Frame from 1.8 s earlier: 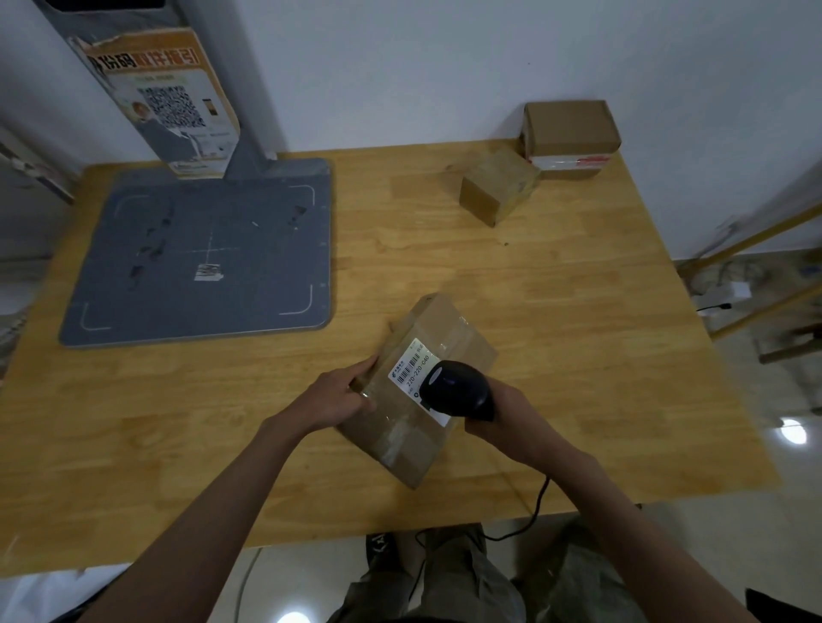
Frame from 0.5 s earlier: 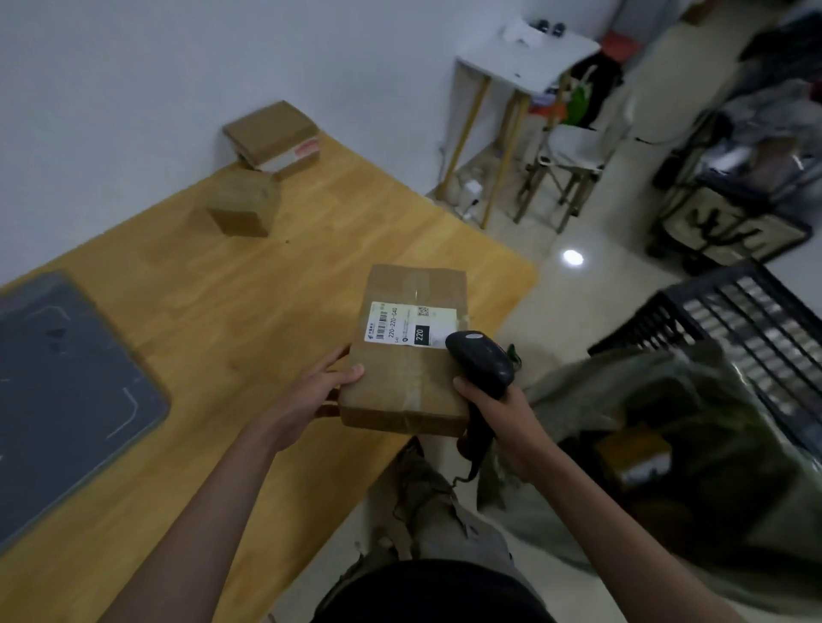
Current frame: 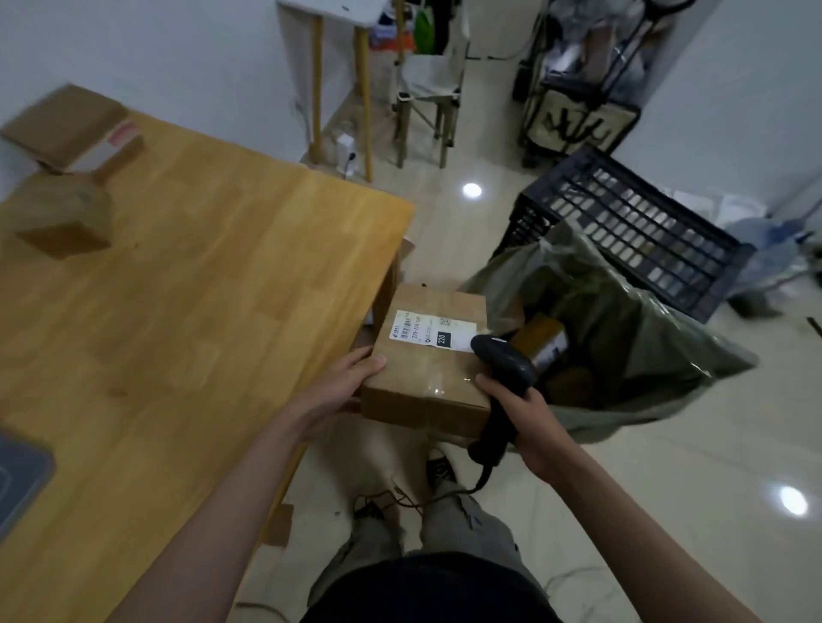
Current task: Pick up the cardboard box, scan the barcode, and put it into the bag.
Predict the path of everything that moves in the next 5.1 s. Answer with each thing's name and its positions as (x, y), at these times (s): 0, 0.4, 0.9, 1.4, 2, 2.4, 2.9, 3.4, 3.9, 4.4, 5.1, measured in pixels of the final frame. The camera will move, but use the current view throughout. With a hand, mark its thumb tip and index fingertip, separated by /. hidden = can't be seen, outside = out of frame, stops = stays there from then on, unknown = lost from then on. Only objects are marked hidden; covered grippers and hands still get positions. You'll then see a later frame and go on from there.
large flat cardboard box with label: (428, 360) (518, 340) (531, 341) (537, 369) (538, 368) (526, 358) (491, 367) hidden hidden hidden hidden
small tape-wrapped cardboard box: (62, 216) (62, 216) (62, 216) (62, 216) (62, 216) (62, 216) (62, 216) (62, 216) (62, 216) (62, 216) (47, 205)
black corded barcode scanner: (505, 374) (591, 349) (589, 348) (594, 377) (593, 358) (582, 347) (510, 322) (299, 269) (92, 187) (19, 96) (78, 184)
left hand: (384, 356)/(386, 346) (501, 296)/(477, 308) (523, 311)/(488, 313) (546, 343)/(504, 334) (534, 360)/(521, 340) (508, 359)/(494, 337) (441, 347)/(429, 319) (216, 348)/(199, 321) (70, 294)/(47, 283) (26, 217)/(10, 218) (42, 212)/(11, 211)
right hand: (477, 377)/(480, 371) (575, 334)/(565, 347) (573, 335)/(572, 354) (576, 365)/(580, 380) (575, 353)/(578, 365) (564, 347)/(569, 358) (495, 329)/(496, 336) (277, 289)/(285, 298) (74, 217)/(89, 222) (4, 116)/(23, 127) (67, 198)/(72, 201)

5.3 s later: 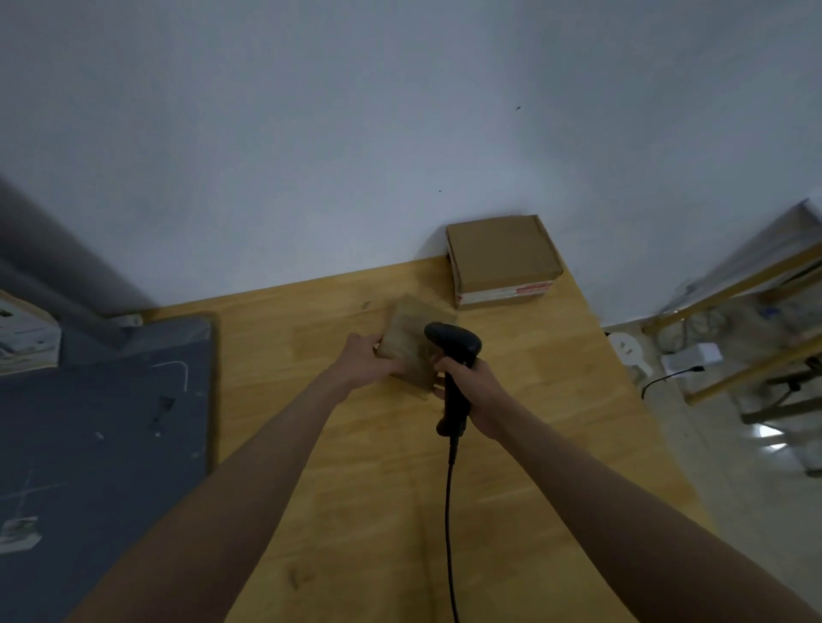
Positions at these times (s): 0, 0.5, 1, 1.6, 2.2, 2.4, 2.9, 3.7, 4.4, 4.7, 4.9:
small tape-wrapped cardboard box: (414, 342) (362, 511) outside outside outside outside outside outside outside outside outside
black corded barcode scanner: (455, 356) (443, 521) outside outside outside outside outside outside outside outside outside
left hand: (412, 366)/(392, 343) (349, 556)/(331, 520) outside outside outside outside outside outside outside outside outside
right hand: (434, 368)/(431, 360) (412, 543)/(405, 535) outside outside outside outside outside outside outside outside outside

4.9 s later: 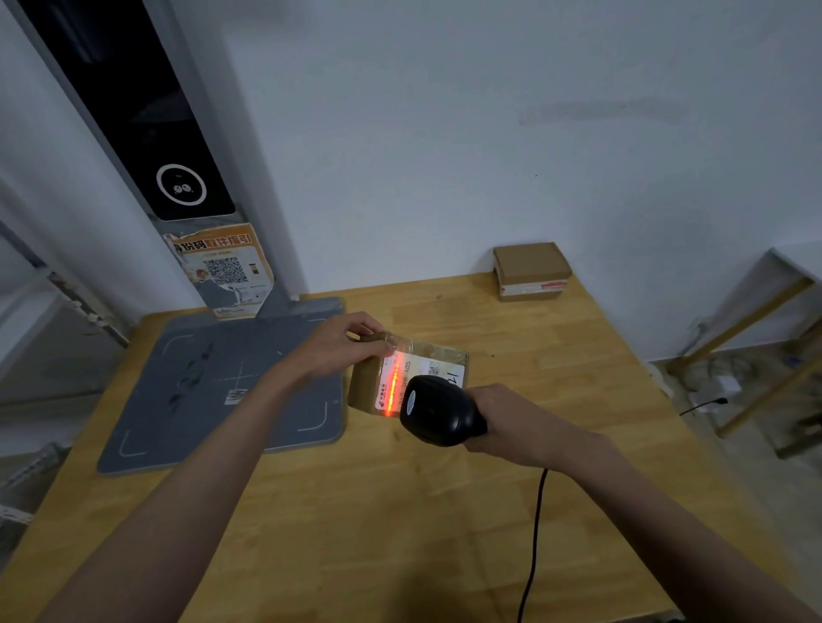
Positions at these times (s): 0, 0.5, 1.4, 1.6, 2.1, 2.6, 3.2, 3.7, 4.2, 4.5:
small tape-wrapped cardboard box: (403, 378) (416, 370) (513, 556) outside outside outside outside outside stops
black corded barcode scanner: (441, 411) (470, 411) outside outside outside outside outside outside outside outside
left hand: (391, 346)/(389, 337) (401, 336)/(401, 332) (512, 522)/(488, 512) outside/(562, 614) outside outside outside outside outside outside/(679, 575)
right hand: (468, 434)/(454, 422) (500, 434)/(491, 422) outside outside outside outside outside outside outside outside

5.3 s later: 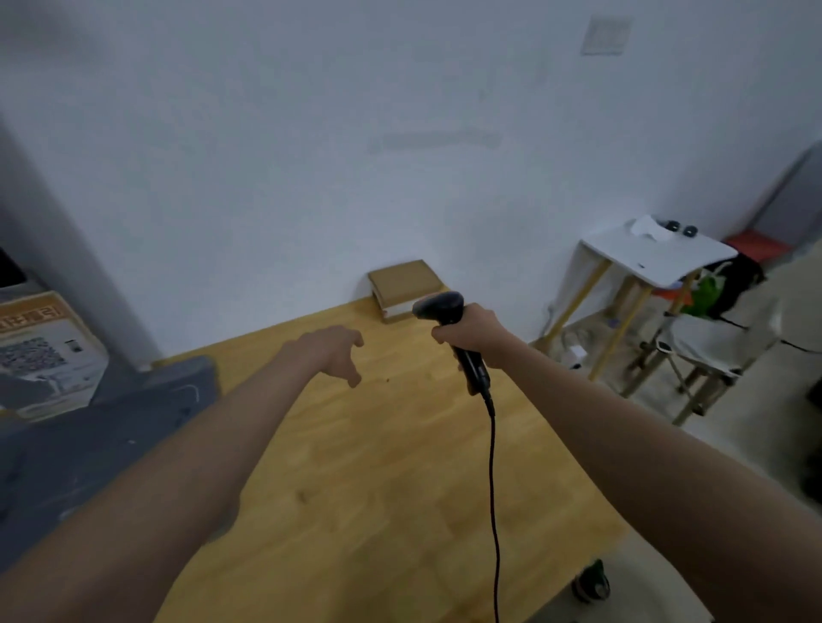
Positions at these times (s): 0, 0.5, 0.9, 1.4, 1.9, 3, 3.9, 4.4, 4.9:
cardboard box with white and red tape: (406, 288) (406, 288) (401, 297) (397, 305) (381, 320) (344, 530) (336, 526) (352, 536) (357, 563)
black corded barcode scanner: (447, 316) (451, 241) (447, 251) (436, 275) (430, 279) (412, 527) (419, 479) (422, 505) (428, 543)
left hand: (359, 384)/(361, 339) (383, 295)/(374, 271) (394, 291)/(382, 274) (414, 283)/(392, 294) (396, 299)/(374, 310) (329, 614)/(301, 581) (287, 533)/(249, 522) (325, 574)/(291, 534) (329, 622)/outside
right hand: (436, 337)/(446, 337) (445, 254)/(450, 254) (442, 260)/(446, 261) (429, 280)/(431, 285) (422, 286)/(427, 294) (399, 552)/(403, 551) (397, 503)/(398, 507) (400, 524)/(403, 529) (405, 566)/(410, 573)

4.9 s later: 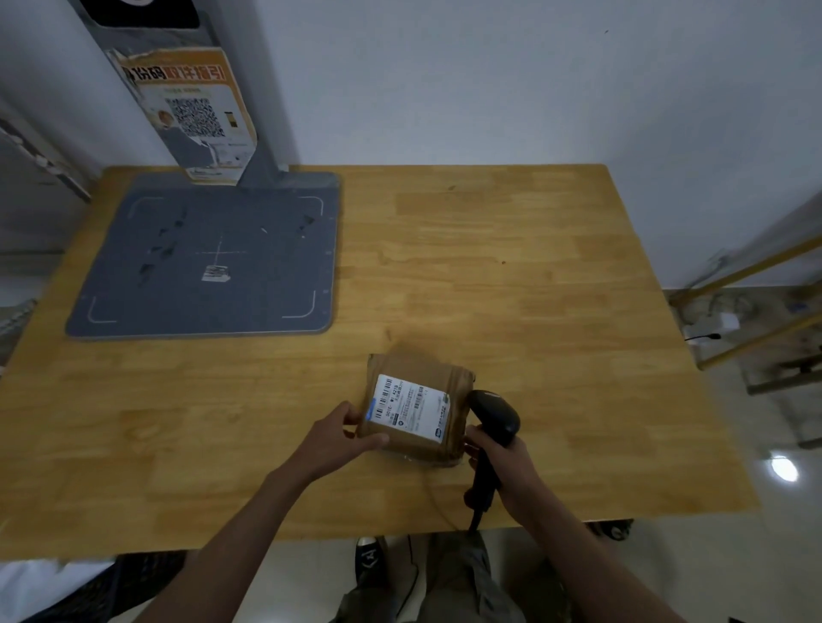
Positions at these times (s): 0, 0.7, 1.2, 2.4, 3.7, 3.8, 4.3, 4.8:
cardboard box with white and red tape: (415, 407) (416, 389) (436, 385) (427, 385) (468, 394) (476, 402) (535, 544) outside
black corded barcode scanner: (493, 424) (496, 385) (481, 417) (458, 396) (530, 397) (541, 411) outside outside
left hand: (387, 439)/(364, 429) (382, 391)/(340, 365) (447, 410)/(376, 356) (407, 441)/(400, 339) (452, 402)/(427, 362) (457, 407)/(438, 363) (512, 522)/(519, 456) outside
right hand: (465, 431)/(467, 439) (477, 403)/(485, 410) (459, 435)/(456, 433) (483, 411)/(456, 377) (512, 407)/(513, 396) (520, 419)/(524, 407) outside/(583, 609) outside

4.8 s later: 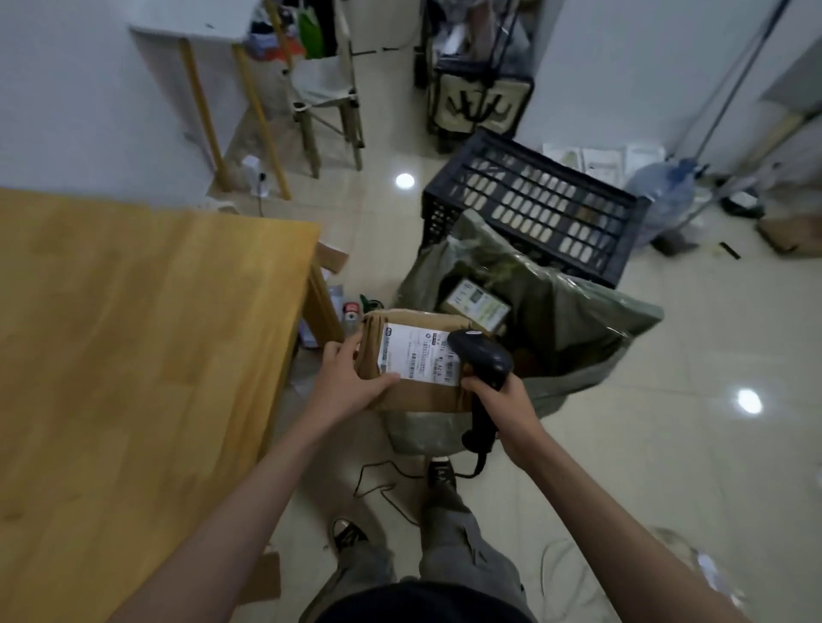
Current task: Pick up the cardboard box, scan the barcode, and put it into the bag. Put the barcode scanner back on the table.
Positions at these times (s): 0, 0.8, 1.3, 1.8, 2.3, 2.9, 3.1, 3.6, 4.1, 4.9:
cardboard box with white and red tape: (416, 361) (543, 354) (550, 348) (539, 364) (525, 343) hidden hidden hidden hidden hidden
black corded barcode scanner: (483, 366) (585, 366) (584, 356) (568, 358) (549, 327) (395, 293) (317, 327) (5, 595) outside outside
left hand: (399, 372)/(364, 326) (530, 367)/(512, 331) (526, 369)/(527, 323) (529, 360)/(538, 331) (500, 349)/(504, 317) (327, 377)/(306, 339) (262, 439)/(234, 405) outside outside outside
right hand: (464, 379)/(467, 365) (575, 379)/(576, 376) (571, 366)/(575, 365) (551, 356)/(558, 362) (536, 338)/(539, 339) (392, 316)/(394, 319) (316, 351)/(320, 356) outside outside outside

